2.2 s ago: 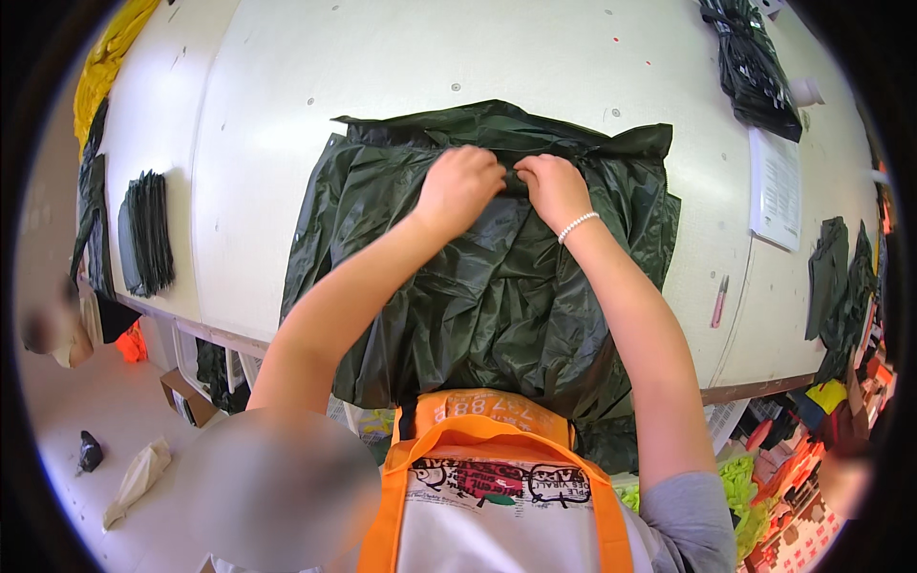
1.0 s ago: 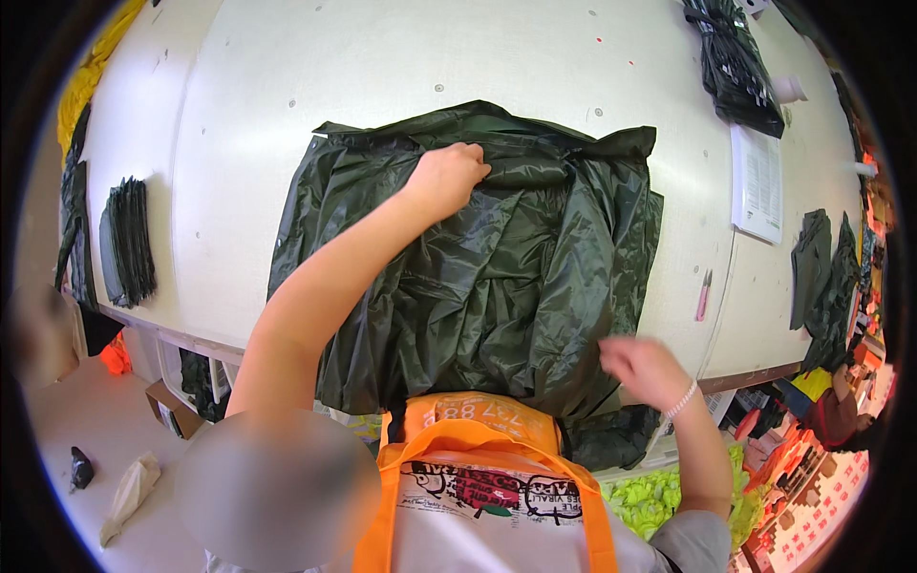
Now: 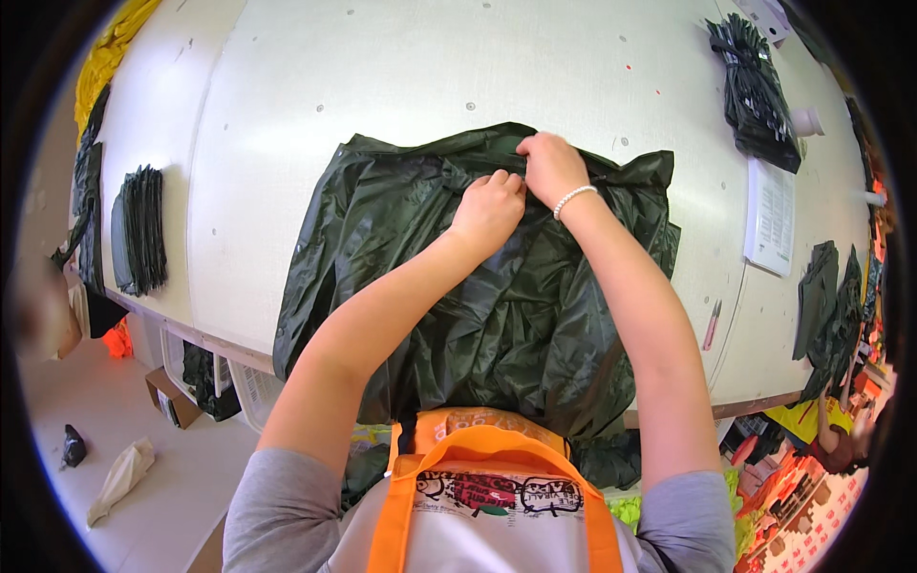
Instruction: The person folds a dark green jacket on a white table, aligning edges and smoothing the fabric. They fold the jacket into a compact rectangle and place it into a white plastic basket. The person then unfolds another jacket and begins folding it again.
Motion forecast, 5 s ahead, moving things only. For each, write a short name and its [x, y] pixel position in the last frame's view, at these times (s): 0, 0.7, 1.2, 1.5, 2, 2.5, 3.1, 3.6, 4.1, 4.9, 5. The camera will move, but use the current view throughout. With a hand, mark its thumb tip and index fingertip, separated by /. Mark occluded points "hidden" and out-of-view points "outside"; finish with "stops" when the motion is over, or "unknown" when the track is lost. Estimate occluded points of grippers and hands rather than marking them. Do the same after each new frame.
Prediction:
dark green jacket: [480, 286] [479, 287] [485, 284] [485, 283] [480, 277] [499, 278] [518, 272] [521, 273] [519, 274] [481, 283] [482, 283]
pink thread snips: [712, 325] [712, 325] [712, 325] [712, 325] [712, 325] [712, 325] [712, 325] [712, 325] [712, 325] [673, 214] [648, 194]
left hand: [510, 205]/[514, 197] [513, 158]/[504, 147] [460, 132]/[462, 122] [458, 128]/[461, 123] [533, 174]/[542, 133] [579, 169]/[577, 146] [593, 159]/[584, 151] [599, 142]/[584, 150] [471, 118]/[460, 121] [446, 125]/[441, 124] [443, 122]/[439, 122]
right hand: [535, 156]/[528, 151] [530, 175]/[530, 153] [518, 185]/[525, 161] [521, 158]/[532, 157] [556, 137]/[562, 127] [607, 171]/[611, 157] [608, 159]/[614, 154] [608, 154]/[609, 146] [636, 165]/[636, 162] [674, 232]/[683, 226] [645, 201]/[656, 192]

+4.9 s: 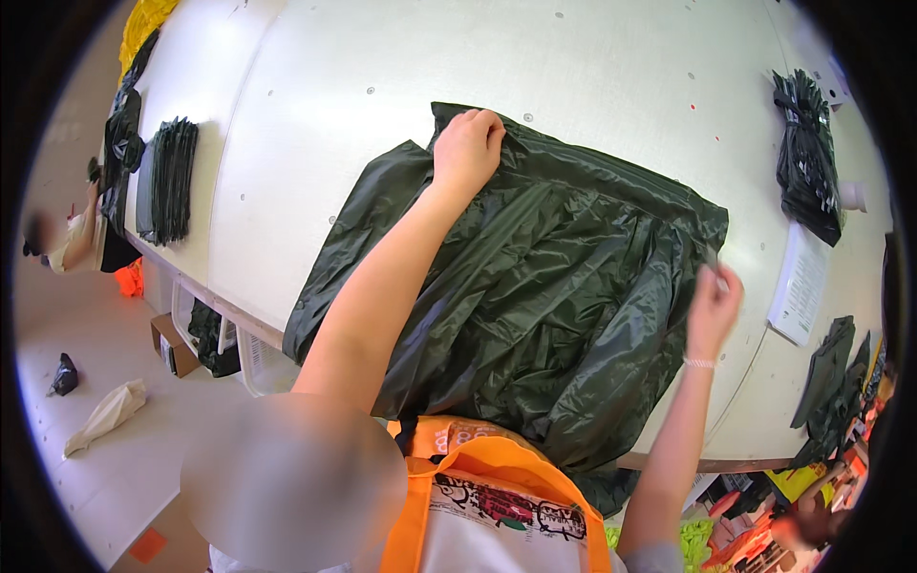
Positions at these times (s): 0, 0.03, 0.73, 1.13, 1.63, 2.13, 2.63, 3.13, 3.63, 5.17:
dark green jacket: [509, 301] [509, 301] [490, 287] [484, 289] [455, 304] [476, 405] [485, 467] [491, 468] [506, 466] [556, 494]
pink thread snips: [714, 269] [695, 246] [506, 122] [498, 119] [441, 86] [596, 391] outside outside outside [754, 399]
left hand: [502, 130]/[498, 129] [500, 127]/[496, 126] [507, 118]/[502, 118] [494, 127]/[494, 129] [397, 158]/[357, 133] [491, 289]/[485, 256] [528, 353]/[522, 342] [537, 357]/[525, 345] [526, 331]/[506, 324] outside
right hand: [710, 286]/[719, 281] [689, 249]/[701, 242] [531, 135]/[546, 130] [528, 130]/[541, 125] [482, 97]/[492, 107] [607, 189]/[617, 188] [581, 370]/[579, 373] [577, 397]/[602, 373] [564, 369]/[591, 364] [617, 375]/[662, 318]

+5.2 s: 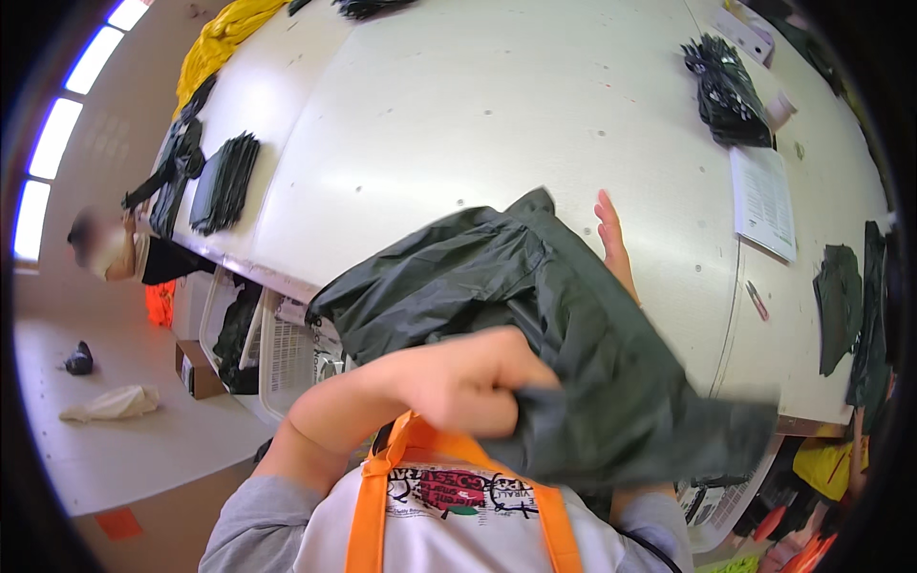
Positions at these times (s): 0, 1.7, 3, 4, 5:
dark green jacket: [523, 315] [469, 131] [451, 206] [426, 201] [454, 206]

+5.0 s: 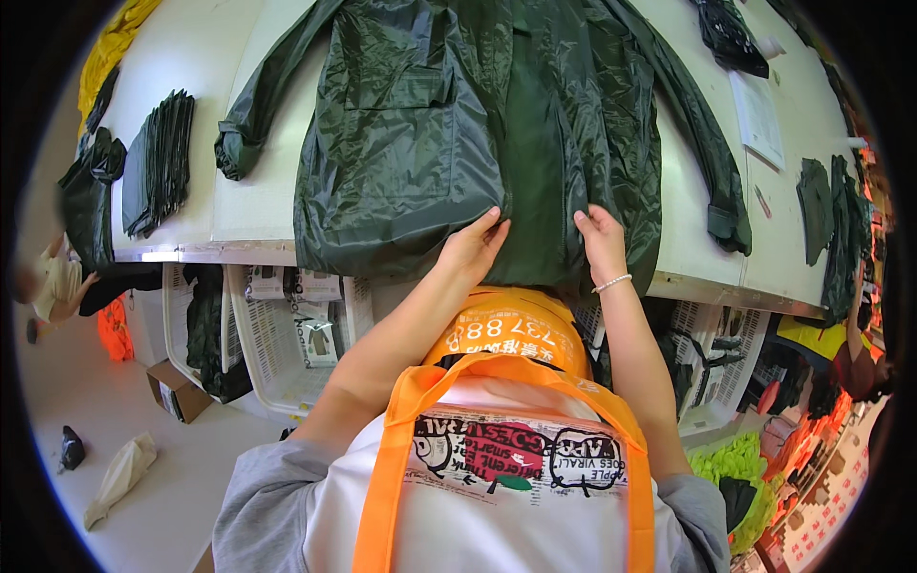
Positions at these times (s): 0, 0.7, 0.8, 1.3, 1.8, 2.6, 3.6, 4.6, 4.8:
dark green jacket: [494, 115] [501, 126] [503, 128] [505, 131] [507, 136] [499, 130] [470, 136] [483, 87] [483, 93]
left hand: [493, 211]/[493, 212] [528, 224]/[527, 230] [527, 224]/[526, 231] [527, 223]/[526, 229] [517, 230]/[516, 230] [515, 249]/[503, 257] [498, 337]/[477, 338] [489, 8]/[479, 21] [489, 11]/[475, 21]
right hand: [572, 213]/[574, 222] [528, 250]/[540, 246] [529, 254]/[540, 252] [528, 257]/[532, 264] [539, 249]/[540, 251] [532, 244]/[534, 247] outside [494, 17]/[493, 16] [493, 21]/[493, 17]

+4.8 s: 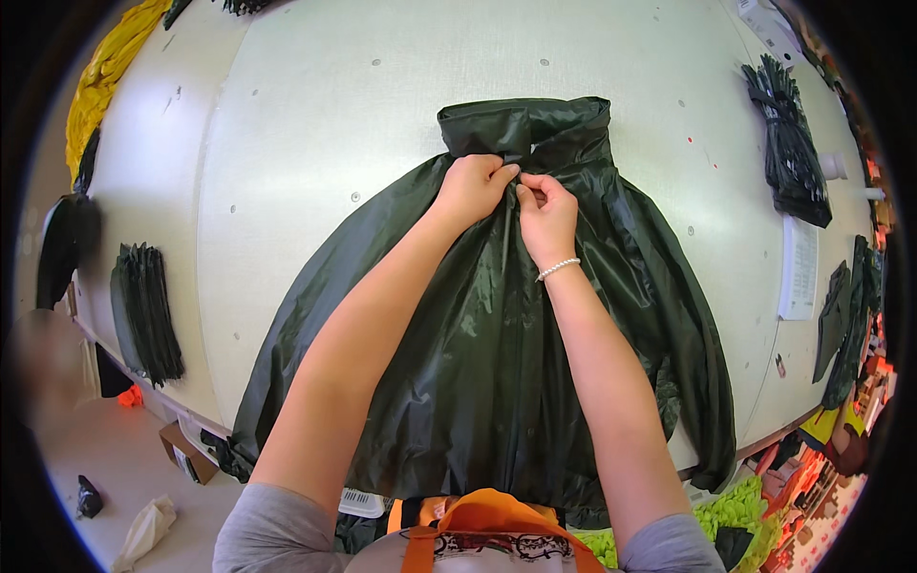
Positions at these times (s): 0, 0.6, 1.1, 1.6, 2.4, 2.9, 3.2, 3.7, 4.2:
dark green jacket: [502, 322] [501, 314] [500, 318] [503, 321] [516, 276] [512, 282] [512, 279] [516, 294] [511, 291]
left hand: [514, 169]/[493, 186] [505, 298]/[470, 292] [500, 305]/[482, 313] [386, 386]/[344, 352] [519, 294]/[484, 292] [525, 290]/[513, 313] [526, 279]/[515, 295] [521, 407]/[501, 422] [520, 404]/[510, 412]
right hand: [519, 188]/[519, 179] [526, 302]/[538, 296] [501, 321]/[507, 312] [598, 393]/[628, 367] [547, 307]/[557, 303] [513, 314]/[526, 308] [519, 298]/[528, 298] [529, 430]/[533, 423] [513, 415]/[523, 411]

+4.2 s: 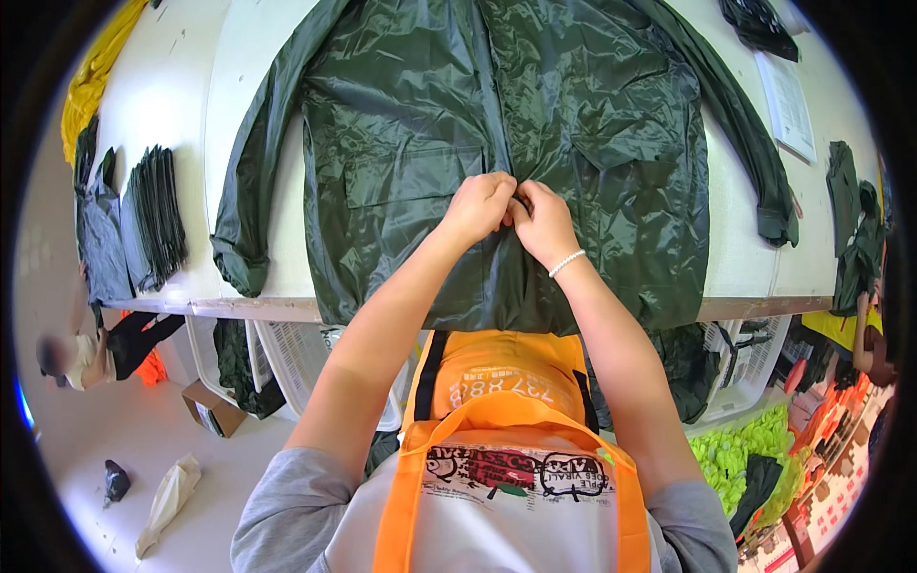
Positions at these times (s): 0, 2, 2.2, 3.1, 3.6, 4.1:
pink thread snips: [797, 206] [797, 206] [797, 206] [664, 152] [505, 139] [506, 121]
left hand: [513, 182]/[506, 200] [515, 270]/[505, 258] [492, 265]/[481, 224] [419, 260]/[415, 221] [357, 172]/[353, 169] [460, 136]/[458, 130]
right hand: [509, 203]/[520, 201] [515, 306]/[523, 305] [685, 201]/[676, 196] [668, 157]/[668, 141] [479, 150]/[490, 148] [475, 128]/[482, 124]

